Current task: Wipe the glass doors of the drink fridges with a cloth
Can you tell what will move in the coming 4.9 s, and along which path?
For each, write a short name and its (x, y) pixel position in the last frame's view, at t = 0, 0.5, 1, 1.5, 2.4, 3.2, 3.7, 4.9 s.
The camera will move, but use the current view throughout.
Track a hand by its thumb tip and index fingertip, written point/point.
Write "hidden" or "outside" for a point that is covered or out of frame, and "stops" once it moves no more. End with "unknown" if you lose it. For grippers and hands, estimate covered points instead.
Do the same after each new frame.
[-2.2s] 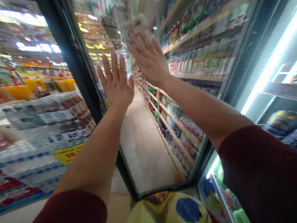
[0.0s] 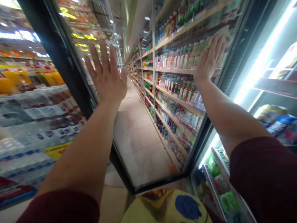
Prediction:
off-white cleaning cloth: (218, 43) (231, 42) (199, 10) (178, 16) (140, 26) (131, 40) (123, 23) (150, 21)
right hand: (209, 50)/(217, 35) (219, 43)/(230, 29) (186, 34)/(189, 12) (165, 23)/outside (137, 50)/(129, 28) (132, 65)/(116, 46) (127, 58)/(112, 40) (140, 48)/(132, 23)

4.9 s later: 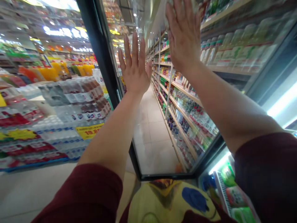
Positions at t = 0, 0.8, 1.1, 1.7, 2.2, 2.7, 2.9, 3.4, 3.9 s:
off-white cleaning cloth: (188, 6) (218, 11) (224, 28) (248, 35) (245, 75) (211, 80) (225, 51) (215, 24) outside
right hand: (171, 39)/(166, 11) (201, 35)/(206, 10) (207, 52)/(211, 30) (227, 51)/(240, 32) (233, 77)/(245, 63) (200, 86)/(204, 71) (208, 71)/(215, 56) (199, 41)/(203, 21) (154, 38)/(143, 14)

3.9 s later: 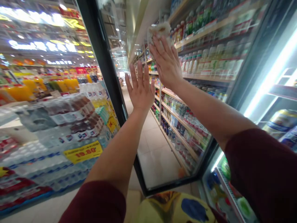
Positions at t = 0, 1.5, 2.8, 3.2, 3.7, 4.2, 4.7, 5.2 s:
off-white cleaning cloth: (159, 35) (230, 64) (156, 94) (154, 100) (135, 65) (134, 68) (144, 70) (138, 54)
left hand: (153, 83)/(147, 66) (154, 84)/(145, 67) (153, 88)/(152, 75) (157, 98)/(152, 86) (155, 76)/(140, 59) (151, 80)/(139, 64) (155, 85)/(154, 68) (152, 73)/(150, 54)
right hand: (156, 64)/(145, 47) (220, 72)/(225, 61) (161, 91)/(156, 72) (182, 89)/(186, 76) (182, 89)/(184, 75) (179, 91)/(184, 76) stops

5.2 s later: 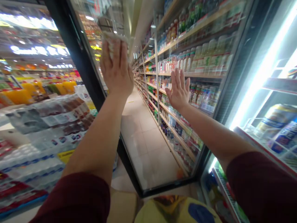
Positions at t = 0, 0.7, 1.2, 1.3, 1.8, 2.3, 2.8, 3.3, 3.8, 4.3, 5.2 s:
off-white cleaning cloth: (114, 48) (140, 105) (125, 111) (126, 112) (133, 88) (156, 83) (142, 58) (126, 44) (143, 62) (157, 76) (133, 57)
left hand: (133, 68)/(128, 48) (146, 113)/(149, 102) (137, 121)/(136, 110) (138, 122)/(136, 110) (144, 99)/(143, 85) (155, 91)/(162, 79) (151, 78)/(154, 61) (144, 70)/(141, 46) (152, 80)/(154, 61) (158, 87)/(162, 73) (144, 79)/(144, 60)

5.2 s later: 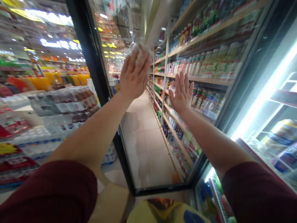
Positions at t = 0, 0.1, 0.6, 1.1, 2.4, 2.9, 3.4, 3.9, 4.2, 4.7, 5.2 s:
off-white cleaning cloth: (140, 57) (123, 45) (129, 72) (149, 113) (130, 123) (146, 108) (151, 66) (146, 47) (141, 46) (127, 53) (134, 82)
left hand: (149, 78)/(150, 61) (140, 70)/(134, 49) (143, 89)/(141, 72) (149, 119)/(157, 111) (139, 128)/(138, 119) (149, 115)/(155, 107) (156, 84)/(161, 70) (158, 71)/(159, 53) (150, 69)/(153, 51) (143, 77)/(138, 58) (144, 97)/(146, 83)

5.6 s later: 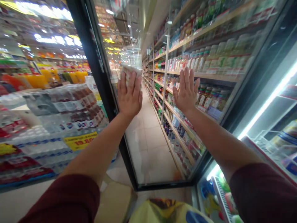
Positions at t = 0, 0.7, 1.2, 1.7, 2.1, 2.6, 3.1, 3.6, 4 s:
off-white cleaning cloth: (131, 77) (149, 118) (148, 121) (151, 113) (160, 118) (147, 124) (136, 118) (128, 106) (135, 85)
left hand: (142, 96)/(142, 80) (150, 123)/(158, 118) (150, 126)/(158, 122) (154, 120)/(160, 111) (159, 126)/(168, 119) (149, 130)/(156, 123) (143, 125)/(144, 116) (139, 117)/(136, 105) (144, 100)/(144, 86)

